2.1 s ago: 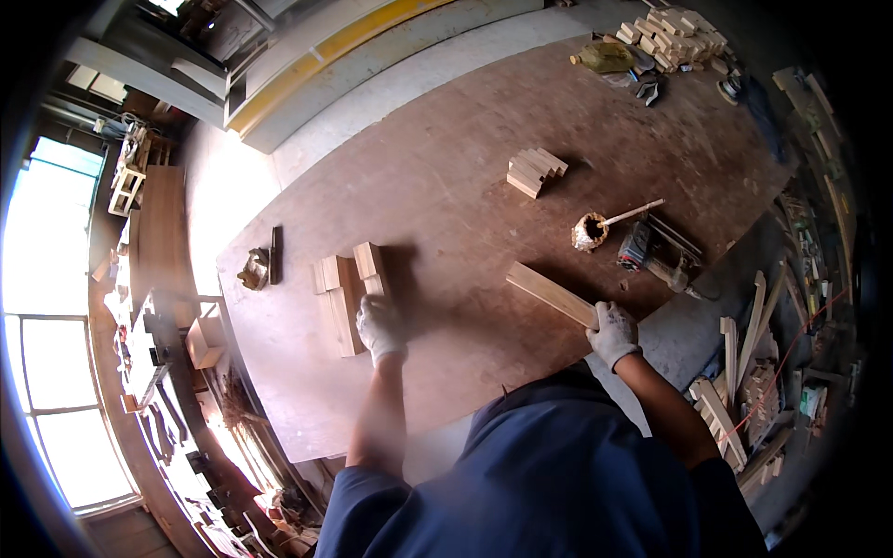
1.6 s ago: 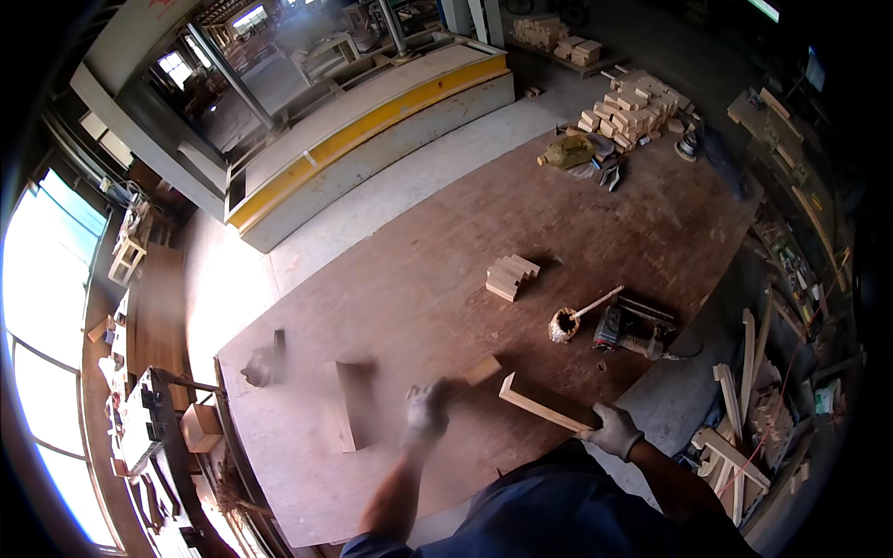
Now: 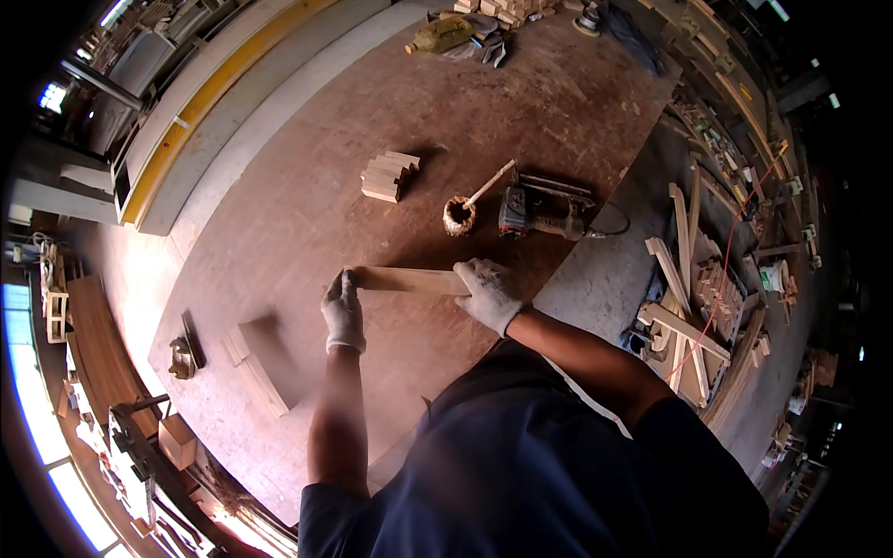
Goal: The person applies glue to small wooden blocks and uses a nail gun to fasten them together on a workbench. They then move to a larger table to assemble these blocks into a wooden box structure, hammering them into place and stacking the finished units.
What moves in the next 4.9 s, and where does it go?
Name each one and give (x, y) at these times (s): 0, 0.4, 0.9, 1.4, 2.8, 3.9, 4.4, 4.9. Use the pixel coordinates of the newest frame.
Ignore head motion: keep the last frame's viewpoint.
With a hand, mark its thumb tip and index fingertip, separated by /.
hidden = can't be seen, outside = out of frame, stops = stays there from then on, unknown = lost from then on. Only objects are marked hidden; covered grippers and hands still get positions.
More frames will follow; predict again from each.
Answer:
long wooden base plank: (417, 286) hidden hidden hidden hidden (444, 274) stops
small wooden block: hidden hidden hidden hidden (450, 252) (422, 264) stops
left hand: (347, 275)/(348, 271) (347, 282)/(357, 279) (343, 283)/(350, 282) (362, 284)/(367, 283) (466, 281)/(423, 232) (428, 274)/(428, 263) (434, 278)/(426, 264) (436, 275)/(425, 260)
right hand: (458, 299)/(463, 277) (474, 303)/(478, 273) (462, 301)/(466, 277) (480, 286)/(482, 264) (472, 254)/(468, 273) (476, 191)/(480, 193) (471, 204)/(475, 207) (493, 185)/(493, 196)

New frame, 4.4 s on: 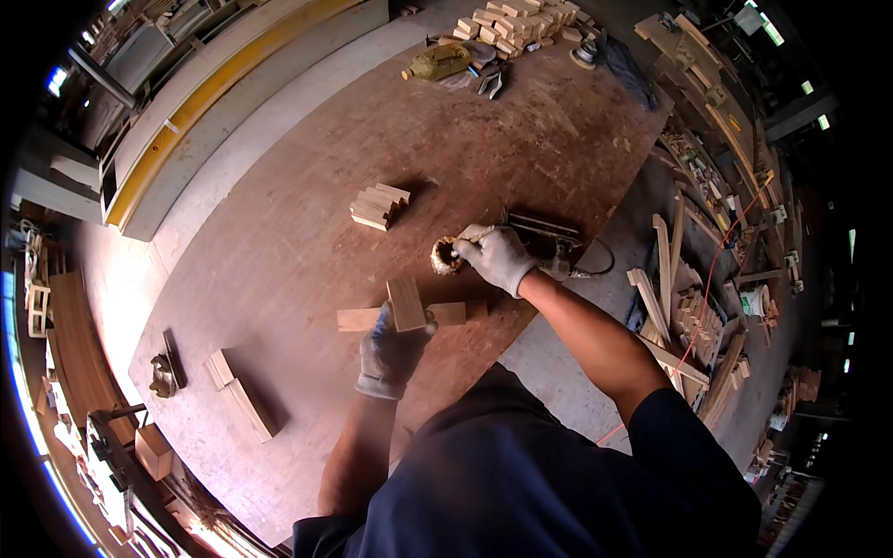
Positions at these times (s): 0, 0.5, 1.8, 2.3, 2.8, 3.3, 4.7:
small wooden block: (406, 304) (407, 304) (425, 290) (425, 293) (423, 289) (420, 292) (412, 294)
wooden glue stick: (479, 237) (492, 232) (509, 258) (510, 252) (505, 289) (517, 260) (524, 271)
left hand: (419, 318)/(410, 302) (421, 314)/(410, 298) (420, 296)/(427, 284) (423, 301)/(427, 286) (425, 299)/(423, 283) (421, 302)/(423, 286) (413, 301)/(417, 289)
right hand: (458, 244)/(461, 245) (481, 225)/(481, 237) (533, 238)/(516, 246) (536, 237)/(519, 239) (521, 272)/(508, 277) (536, 252)/(522, 251) (537, 265)/(525, 259)

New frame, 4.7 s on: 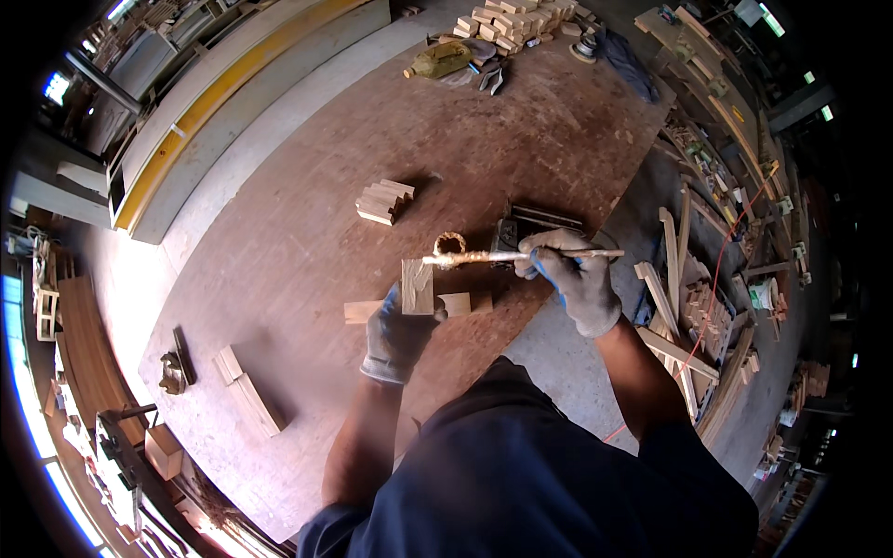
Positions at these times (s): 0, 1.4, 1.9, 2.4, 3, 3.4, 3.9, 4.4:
small wooden block: (417, 286) (407, 278) (405, 275) (407, 277) (409, 313) (437, 311) (446, 309) (445, 310)
wooden glue stick: (523, 257) (497, 299) (505, 324) (501, 311) (465, 223) (469, 209) stops
left hand: (418, 293)/(422, 282) (410, 285)/(415, 270) (384, 276)/(407, 261) (406, 283)/(414, 269) (411, 324)/(405, 289) (429, 326)/(442, 295) (437, 323)/(450, 292) (435, 322)/(449, 290)
right hand: (537, 253)/(525, 247) (515, 308)/(500, 306) (519, 333)/(506, 330) (514, 327)/(505, 322) (454, 233)/(462, 236) (504, 309)/(505, 292) (503, 329)/(504, 305) (502, 329)/(501, 306)

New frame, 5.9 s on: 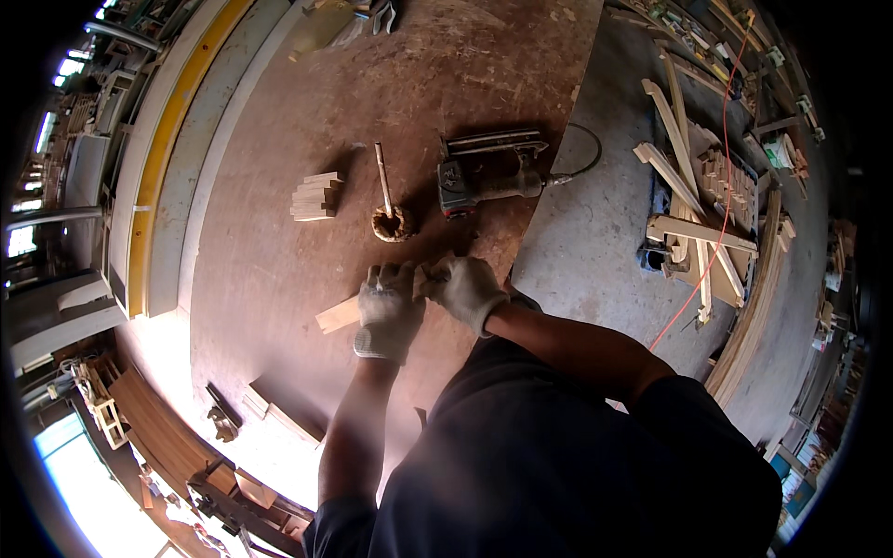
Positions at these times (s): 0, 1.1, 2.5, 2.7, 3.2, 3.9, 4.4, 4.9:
small wooden block: (414, 283) (418, 280) (412, 285) (411, 285) (396, 291) (413, 285) stops
grey and red pneumatic nail gun: (487, 174) (487, 174) (500, 250) (495, 256) (507, 257) (507, 269) (503, 275) (498, 275)
left hand: (418, 295)/(410, 265) (418, 288)/(413, 266) (413, 290)/(406, 267) (414, 293)/(404, 266) (371, 322)/(361, 295) (423, 304)/(411, 264) (417, 293)/(413, 268) (418, 295)/(411, 267)
right hand: (420, 285)/(434, 278) (436, 270)/(446, 262) (509, 266)/(504, 258) (501, 273)/(483, 253) (512, 279)/(498, 254) (507, 285)/(497, 266) (504, 289)/(489, 269) (502, 289)/(485, 268)

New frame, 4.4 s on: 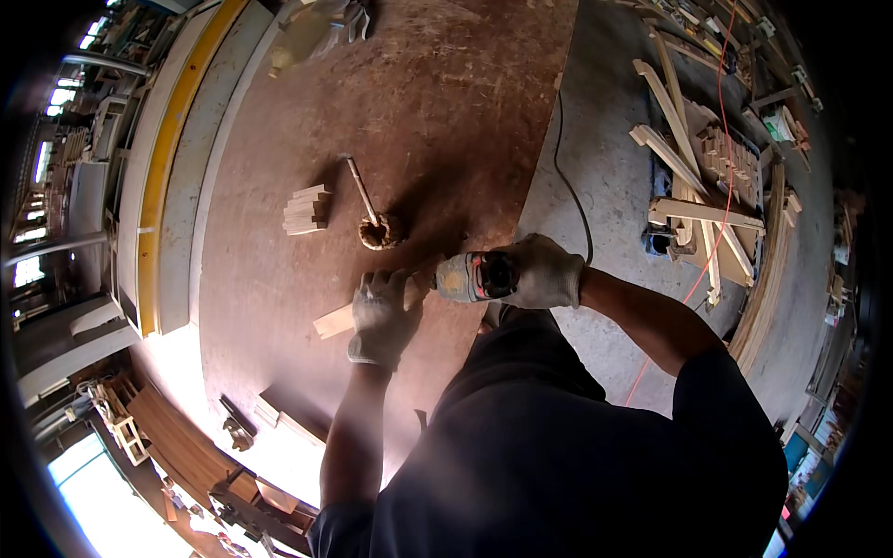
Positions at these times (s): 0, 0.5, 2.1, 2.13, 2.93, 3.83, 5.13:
grey and red pneumatic nail gun: (491, 276) (486, 277) (485, 272) (485, 271) (433, 234) (342, 278) (325, 303)
left hand: (411, 297)/(405, 274) (412, 299)/(403, 273) (415, 295)/(407, 271) (415, 295)/(407, 271) (458, 291)/(450, 261) (448, 245)/(444, 234) (442, 254)/(432, 223)
right hand: (494, 290)/(478, 271) (492, 290)/(474, 269) (495, 286)/(475, 266) (494, 285)/(475, 266) (453, 255)/(441, 234) (359, 288)/(376, 253) (342, 302)/(358, 287)

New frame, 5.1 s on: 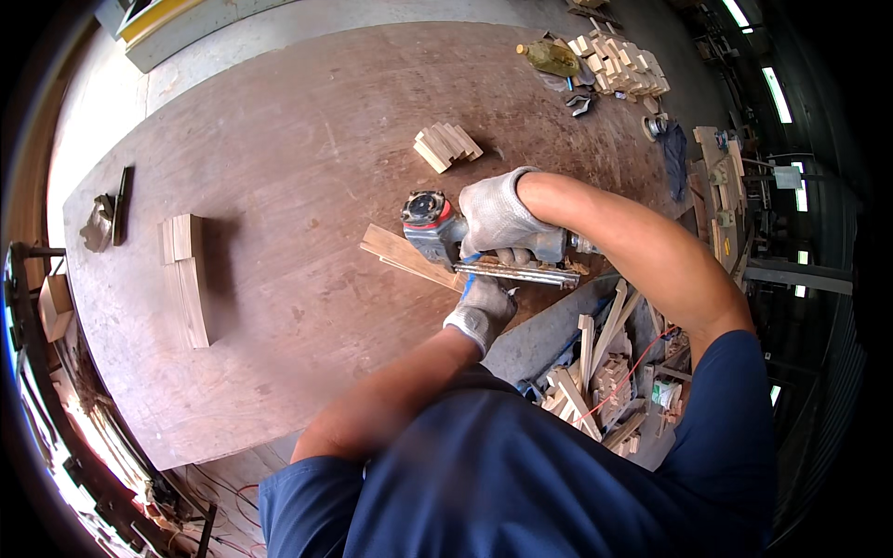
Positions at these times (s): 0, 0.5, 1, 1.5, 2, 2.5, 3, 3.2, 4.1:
long wooden plank: (421, 261) (422, 261) (418, 258) (419, 257) (412, 255) (413, 258) (407, 305) (416, 295) (412, 292)
grey and red pneumatic nail gun: (472, 240) (472, 241) (534, 246) (514, 237) (578, 297) (547, 245) (542, 258) stops
left hand: (508, 287)/(523, 263) (508, 288)/(518, 268) (498, 287)/(494, 264) (497, 280)/(495, 263) (444, 276)/(460, 260) (433, 275)/(454, 255) (435, 329)/(450, 309) (434, 331)/(443, 301) (217, 304)/(172, 298)
right hand: (475, 252)/(494, 257) (472, 256)/(497, 255) (531, 265)/(560, 262) (507, 258)/(530, 260) (564, 311)/(577, 311) (540, 252)/(551, 241) (505, 286)/(516, 271) (470, 289)/(487, 267) (444, 319)/(454, 271)

